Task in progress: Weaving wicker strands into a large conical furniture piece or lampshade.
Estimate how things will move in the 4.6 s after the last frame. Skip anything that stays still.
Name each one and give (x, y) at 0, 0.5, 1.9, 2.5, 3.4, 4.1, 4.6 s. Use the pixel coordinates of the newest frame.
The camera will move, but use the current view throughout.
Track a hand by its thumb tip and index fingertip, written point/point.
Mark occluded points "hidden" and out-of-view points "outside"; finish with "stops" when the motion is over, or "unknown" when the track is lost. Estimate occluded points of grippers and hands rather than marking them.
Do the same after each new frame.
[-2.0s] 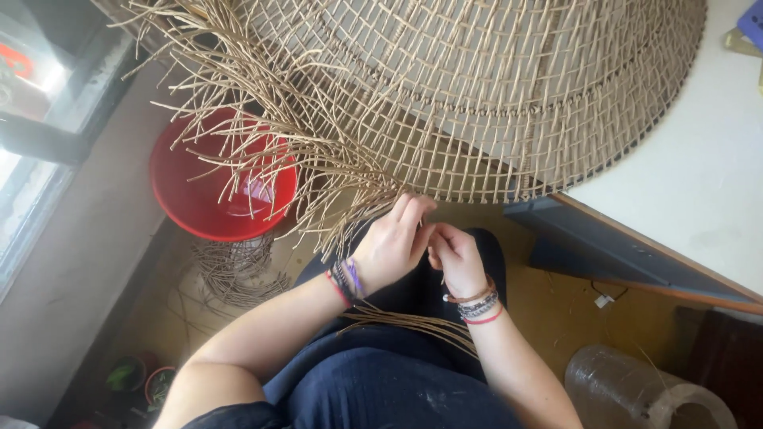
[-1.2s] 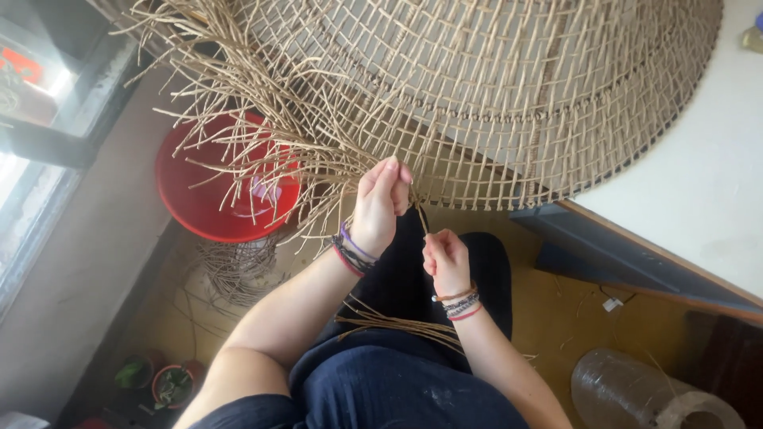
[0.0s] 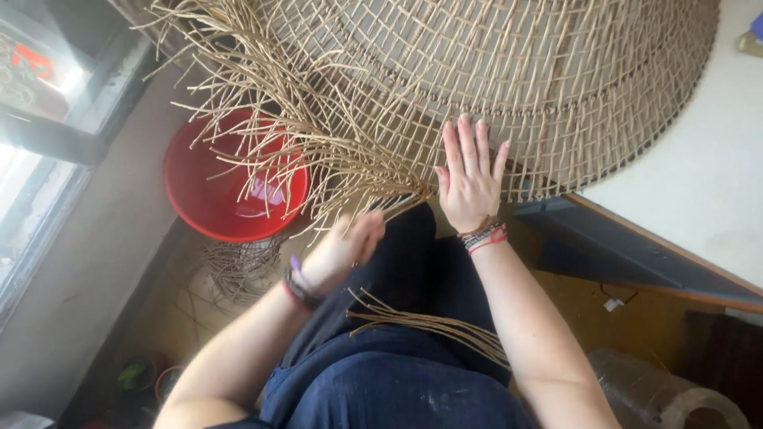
tan wicker strand: (399, 207) (391, 205) (399, 225) hidden hidden hidden hidden
tan wicker strand: hidden hidden (516, 315) (496, 317) (483, 276) (487, 222) (466, 205)
left hand: (377, 209)/(374, 242) (361, 205)/(381, 224) (464, 298)/(460, 331) (408, 220)/(434, 225) (488, 234)/(508, 264) (462, 239)/(449, 200) (440, 236)/(429, 193)
right hand: (437, 165)/(445, 125) (457, 230)/(458, 225) (592, 285)/(579, 274) (539, 288)/(540, 296) (478, 286)/(477, 281) (544, 263)/(531, 260) (507, 236)/(494, 224)

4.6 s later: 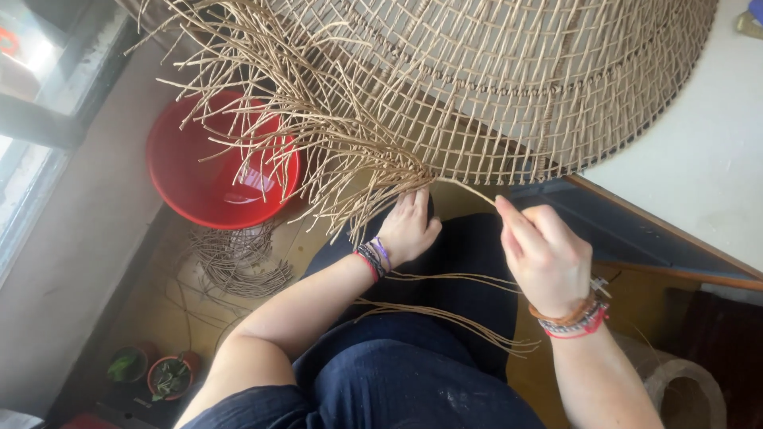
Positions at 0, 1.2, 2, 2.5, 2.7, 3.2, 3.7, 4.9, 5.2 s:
tan wicker strand: (467, 189) (447, 183) (459, 197) (440, 197) (442, 202) (435, 194) (417, 206) (405, 203) (410, 218)
left hand: (439, 221)/(427, 179) (436, 195)/(426, 203) (463, 179)/(449, 180) (447, 214)/(433, 224) (425, 170)/(442, 186) (410, 117)/(423, 134) (422, 206)/(431, 223) (394, 231)/(397, 226) (441, 284)/(455, 260)
right hand: (511, 219)/(498, 207) (453, 201)/(462, 177) (462, 203)/(471, 190) (456, 208)/(449, 202) (451, 202)/(457, 213) (441, 210)/(445, 225) (422, 252)/(430, 263) (454, 244)/(454, 239) (441, 291)/(443, 287)

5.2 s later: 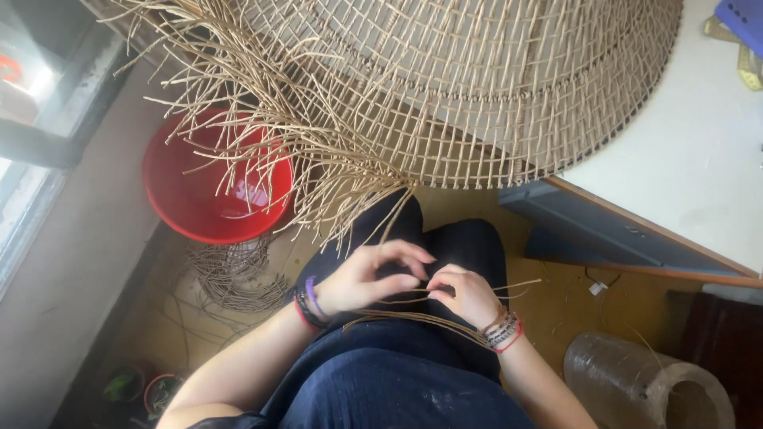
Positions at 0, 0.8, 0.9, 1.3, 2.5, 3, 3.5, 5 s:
tan wicker strand: (439, 292) (526, 267) (517, 271) (473, 269) (470, 221) (443, 189) (437, 213) (429, 199)
left hand: (417, 283)/(431, 260) (464, 219)/(488, 230) (439, 203)/(462, 223) (456, 216)/(491, 215) (435, 203)/(441, 203) (440, 204)/(419, 188) (438, 242)/(440, 259) (411, 156)/(427, 171)
right hand: (428, 295)/(431, 290) (600, 248)/(591, 246) (606, 250)/(587, 263) (481, 268)/(487, 305) (513, 223)/(509, 217) (457, 193)/(458, 189) (446, 229)/(438, 229) (435, 209)/(442, 222)

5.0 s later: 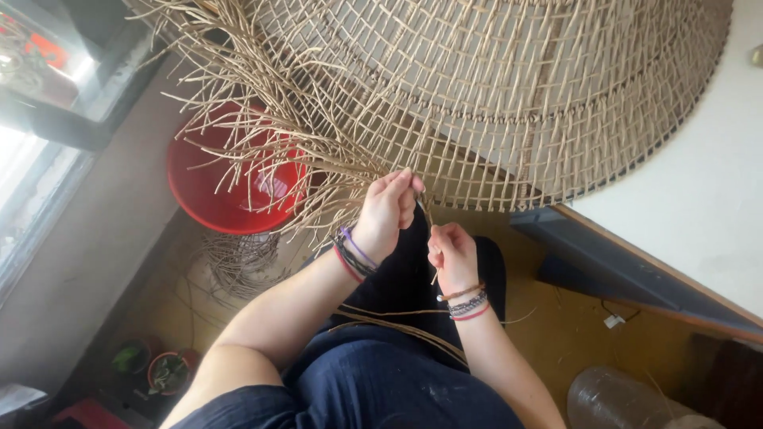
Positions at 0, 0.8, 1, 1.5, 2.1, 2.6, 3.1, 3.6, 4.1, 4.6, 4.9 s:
tan wicker strand: (426, 214) (409, 228) (402, 221) (395, 212) (384, 218) (383, 230) (383, 230) hidden hidden hidden hidden
tan wicker strand: (423, 311) (423, 311) (423, 311) (423, 311) (423, 311) (414, 324) (497, 346) (472, 381) (468, 328) (466, 304) (521, 278)
left hand: (406, 171)/(421, 187) (411, 240)/(415, 254) (402, 230)/(412, 247) (382, 195)/(381, 222) (364, 237)/(370, 231) (413, 278)/(431, 278) (441, 250)/(480, 260) (454, 263)/(490, 251) (461, 247)/(464, 287) (431, 232)/(455, 254) (411, 234)/(411, 211)
right hand: (432, 225)/(437, 239) (400, 277)/(403, 260) (428, 233)/(433, 244) (418, 166)/(439, 123) (416, 273)/(420, 269) (411, 315)/(411, 311) (573, 307)/(551, 305) (500, 307)/(489, 310) (484, 313)/(470, 311) (493, 312)/(479, 326) (552, 302)/(543, 295)

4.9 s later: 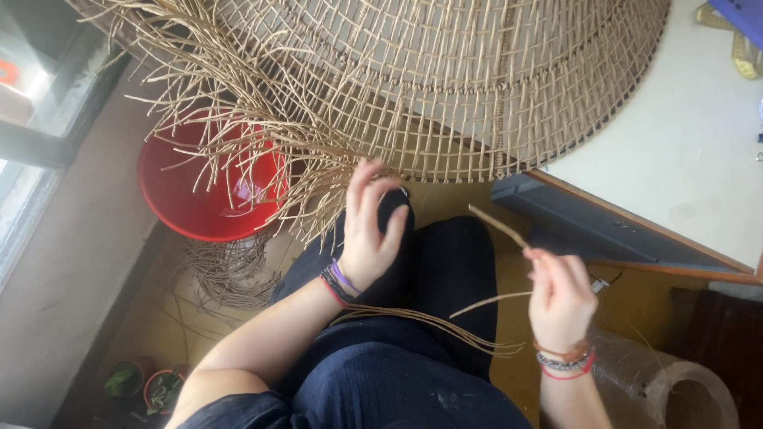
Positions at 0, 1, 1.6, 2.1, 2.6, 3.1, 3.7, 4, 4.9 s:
tan wicker strand: (507, 231) (406, 181) (411, 210) (418, 207) (409, 198) (409, 195) (407, 205) (390, 202) (378, 206)
bunch of loose wicker strands: (427, 317) (427, 317) (427, 317) (427, 317) (427, 317) (427, 317) (427, 317) (427, 317) (389, 309)
left hand: (397, 205)/(395, 183) (427, 200)/(414, 181) (416, 258)/(410, 257) (422, 195)/(414, 177) (412, 221)/(408, 218) (378, 158)/(388, 172) (374, 209)/(391, 209) (382, 209)/(389, 230) (359, 236)/(368, 235)
right hand: (538, 258)/(529, 253) (409, 188)/(407, 181) (421, 239)/(405, 227) (424, 220)/(422, 209) (420, 214)/(411, 218) (423, 209)/(428, 218) (405, 236)/(397, 235) (420, 201)/(413, 198) (388, 305)/(393, 282)

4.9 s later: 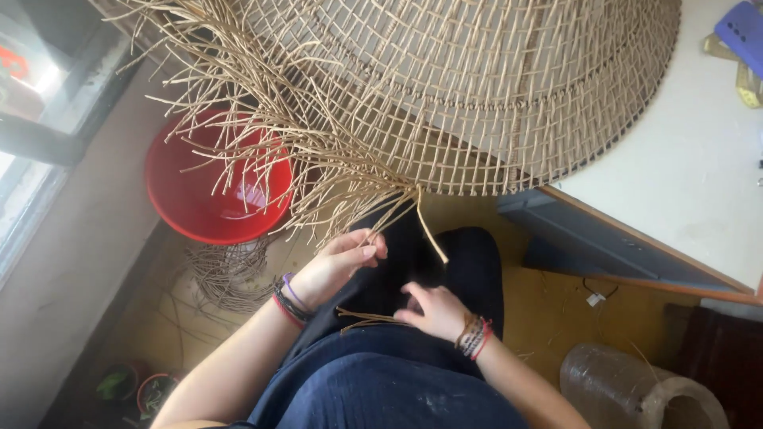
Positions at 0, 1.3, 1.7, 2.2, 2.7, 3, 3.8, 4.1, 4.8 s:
bunch of loose wicker strands: (399, 319) (404, 306) (422, 319) (521, 273) (510, 146) (531, 119) (649, 125) (656, 119) (653, 119)
left hand: (377, 248)/(384, 247) (364, 281)/(362, 279) (372, 312)/(365, 289) (484, 251)/(475, 255) (489, 162)/(490, 168) (499, 109)/(501, 130) (659, 188)/(655, 202) (685, 220)/(673, 232) (672, 204)/(692, 229)
right hand: (397, 315)/(402, 292) (403, 303)/(403, 295) (399, 321)/(395, 317) (526, 282)/(520, 278) (505, 165)/(492, 157) (524, 148)/(516, 138) (656, 126)/(644, 115) (659, 124)/(652, 106) outside

